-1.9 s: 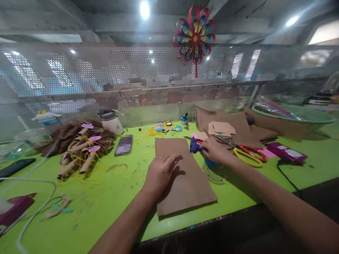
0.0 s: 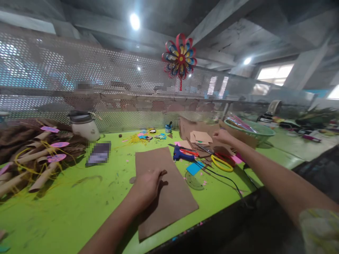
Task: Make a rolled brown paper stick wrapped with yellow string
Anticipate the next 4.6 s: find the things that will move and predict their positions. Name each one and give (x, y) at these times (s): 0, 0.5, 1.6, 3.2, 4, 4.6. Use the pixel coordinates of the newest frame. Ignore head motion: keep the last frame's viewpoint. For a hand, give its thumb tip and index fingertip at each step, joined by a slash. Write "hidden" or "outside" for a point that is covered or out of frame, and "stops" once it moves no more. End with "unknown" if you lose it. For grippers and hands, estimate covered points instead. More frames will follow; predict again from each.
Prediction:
rolled brown paper stick: (162, 173) (161, 171) (154, 173) (155, 171) (156, 168) (153, 167)
scissors with yellow and red handles: (216, 158) (216, 156) (182, 167) (185, 166) (183, 167) (182, 173)
left hand: (162, 177)/(165, 175) (160, 176)/(163, 171) (163, 171)/(166, 174) (164, 172)/(166, 172) (165, 172)/(163, 170) (161, 167)/(160, 169)
right hand: (214, 138)/(214, 140) (221, 159)/(214, 152) (187, 182)/(182, 164) (184, 185)/(179, 164) (182, 179)/(181, 168) (182, 188)/(179, 177)

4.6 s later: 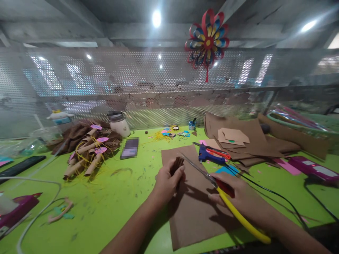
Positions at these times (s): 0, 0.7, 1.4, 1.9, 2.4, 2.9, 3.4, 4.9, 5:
rolled brown paper stick: (177, 166) (176, 164) (182, 164) (183, 168) (184, 172) (185, 171) (186, 175) (186, 169) (185, 173)
scissors with yellow and red handles: (218, 186) (214, 186) (224, 187) (225, 184) (227, 186) (227, 186) (229, 187) (241, 181) (238, 179)
left hand: (186, 168)/(185, 169) (172, 159)/(179, 167) (184, 165)/(188, 164) (187, 167)/(190, 169) (190, 171)/(192, 174) (190, 170)/(191, 181) (192, 172)/(192, 183) (189, 168)/(192, 164) (187, 168)/(192, 167)
right hand: (211, 194)/(207, 180) (205, 191)/(205, 179) (218, 195)/(212, 177) (221, 193)/(214, 171) (223, 197)/(215, 171) (222, 199)/(215, 173) (224, 200)/(216, 174) (240, 188)/(222, 172) (234, 184)/(221, 169)

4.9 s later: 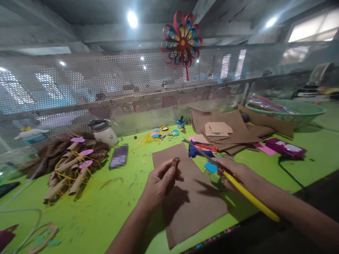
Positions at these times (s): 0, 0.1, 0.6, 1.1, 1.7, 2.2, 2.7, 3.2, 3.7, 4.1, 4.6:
rolled brown paper stick: (174, 170) (173, 174) (168, 180) (167, 176) (167, 179) (170, 183) (170, 188) (156, 175) (158, 178) (159, 176) (162, 171)
scissors with yellow and red handles: (224, 171) (221, 171) (209, 179) (235, 150) (252, 157) (238, 136) (230, 137) (222, 139) stops
left hand: (176, 168)/(179, 164) (174, 169)/(180, 166) (166, 169)/(176, 173) (168, 167)/(173, 168) (166, 165)/(167, 166) (170, 168)/(169, 171) (171, 170)/(170, 173) (155, 162)/(153, 162) (160, 163)/(160, 162) (163, 162)/(160, 163) (164, 153)/(160, 156)
right hand: (224, 178)/(208, 167) (220, 176)/(207, 164) (209, 183)/(202, 166) (233, 156)/(230, 145) (255, 160)/(250, 151) (242, 141)/(241, 133) unknown

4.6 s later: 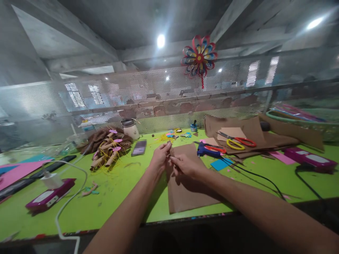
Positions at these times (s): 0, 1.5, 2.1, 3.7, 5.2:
rolled brown paper stick: (171, 157) (168, 155) (170, 151) (172, 145) (168, 144)
scissors with yellow and red handles: (233, 141) (233, 141) (233, 141) hidden (195, 164)
left hand: (173, 143)/(171, 145) (167, 146)/(168, 148) (168, 146)/(172, 147) (168, 143)/(170, 140) (166, 142)/(165, 141)

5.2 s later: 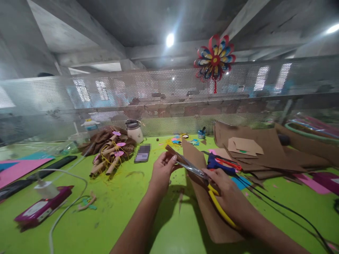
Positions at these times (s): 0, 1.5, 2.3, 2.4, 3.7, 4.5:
rolled brown paper stick: (180, 158) (183, 161) (183, 160) (183, 161) (185, 161) (185, 162)
left hand: (178, 156)/(176, 153) (183, 158)/(180, 159) (183, 159)/(181, 159) (183, 159)/(181, 159) (185, 159)/(184, 160) (185, 159)/(184, 161)

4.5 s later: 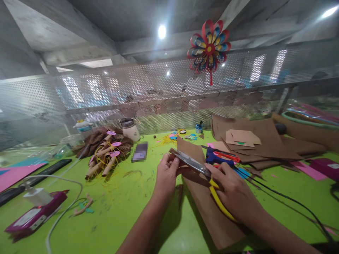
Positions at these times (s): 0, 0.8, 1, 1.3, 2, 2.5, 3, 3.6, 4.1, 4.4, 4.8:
rolled brown paper stick: (182, 159) (183, 161) (184, 162) (182, 166) (186, 172) (190, 180) (187, 176) (182, 174) (184, 176) (184, 172) (184, 173)
scissors with yellow and red handles: (210, 178) (212, 176) (219, 172) (221, 165) (250, 142) (252, 137) (252, 143) (253, 153) stops
left hand: (182, 156)/(181, 158) (182, 156)/(182, 155) (180, 156)/(181, 157) (178, 158)/(178, 161) (193, 170)/(189, 174) (196, 184)/(191, 187) (194, 182)/(190, 184) (186, 165)/(188, 168) (191, 163)/(190, 166) (185, 161)/(186, 164) (186, 163)/(188, 165)
right hand: (219, 184)/(205, 166) (219, 181)/(206, 165) (218, 173)/(212, 161) (217, 170)/(216, 159) (249, 148)/(247, 140) (250, 137)/(250, 136) unknown

